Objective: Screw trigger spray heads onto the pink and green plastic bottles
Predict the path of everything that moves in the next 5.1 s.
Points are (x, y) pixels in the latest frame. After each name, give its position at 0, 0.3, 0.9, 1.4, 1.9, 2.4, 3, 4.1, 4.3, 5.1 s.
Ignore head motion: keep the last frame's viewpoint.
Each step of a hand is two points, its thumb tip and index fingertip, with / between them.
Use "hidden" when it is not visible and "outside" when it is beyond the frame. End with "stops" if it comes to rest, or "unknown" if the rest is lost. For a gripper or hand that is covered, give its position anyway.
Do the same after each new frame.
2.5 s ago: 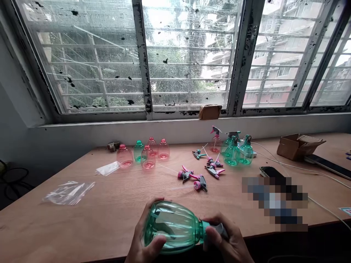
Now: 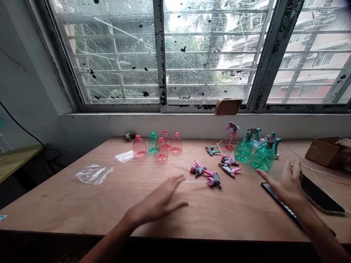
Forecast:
pink plastic bottle: (161, 150) (162, 149) (170, 190) (174, 192) (199, 216) (179, 190) (176, 188) (198, 205) stops
pink and grey trigger spray head: (214, 180) (214, 180) (217, 193) (216, 204) (247, 195) (244, 196) (247, 199) (233, 209) stops
left hand: (187, 200)/(189, 176) (170, 143)/(168, 138) (176, 197)/(164, 172) (178, 209)/(168, 182) (188, 241)/(185, 193) (177, 203)/(167, 179) (171, 194)/(167, 181) (191, 229)/(180, 182) (192, 227)/(185, 186) (190, 226)/(183, 186)
right hand: (260, 168)/(283, 158) (218, 183)/(216, 170) (217, 202)/(211, 189) (214, 218)/(210, 196) (253, 185)/(246, 185) (234, 189)/(237, 191) (236, 191)/(236, 190) (221, 210)/(220, 207) stops

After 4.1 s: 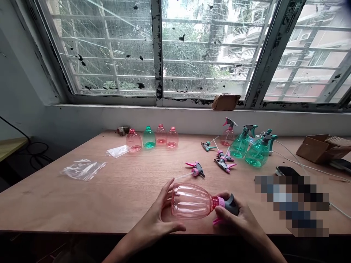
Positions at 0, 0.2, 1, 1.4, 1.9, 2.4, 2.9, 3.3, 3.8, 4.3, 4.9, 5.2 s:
left hand: (184, 226)/(174, 178) (186, 224)/(179, 182) (184, 223)/(177, 182) (184, 222)/(174, 181) (182, 219)/(176, 184) (183, 221)/(178, 183) (184, 221)/(177, 180) (184, 221)/(178, 182) (184, 227)/(177, 182) (184, 224)/(175, 179) stops

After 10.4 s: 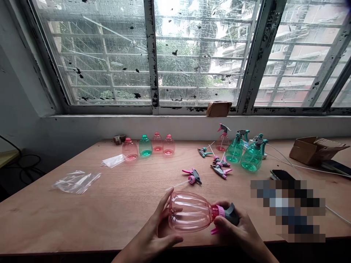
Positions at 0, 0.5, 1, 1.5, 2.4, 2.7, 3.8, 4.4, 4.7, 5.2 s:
left hand: (182, 238)/(172, 189) (181, 242)/(172, 191) (179, 234)/(173, 190) (179, 232)/(175, 192) (180, 231)/(172, 189) (180, 236)/(169, 189) stops

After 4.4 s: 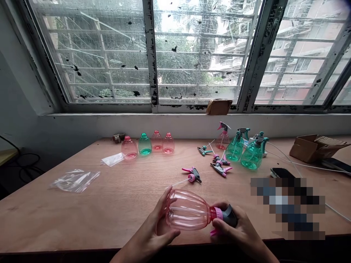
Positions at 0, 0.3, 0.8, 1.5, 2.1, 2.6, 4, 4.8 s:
left hand: (179, 233)/(171, 189) (179, 235)/(172, 191) (179, 235)/(173, 190) (179, 233)/(173, 189) (178, 225)/(174, 190) (177, 232)/(167, 185) (177, 236)/(170, 188) (178, 232)/(171, 188)

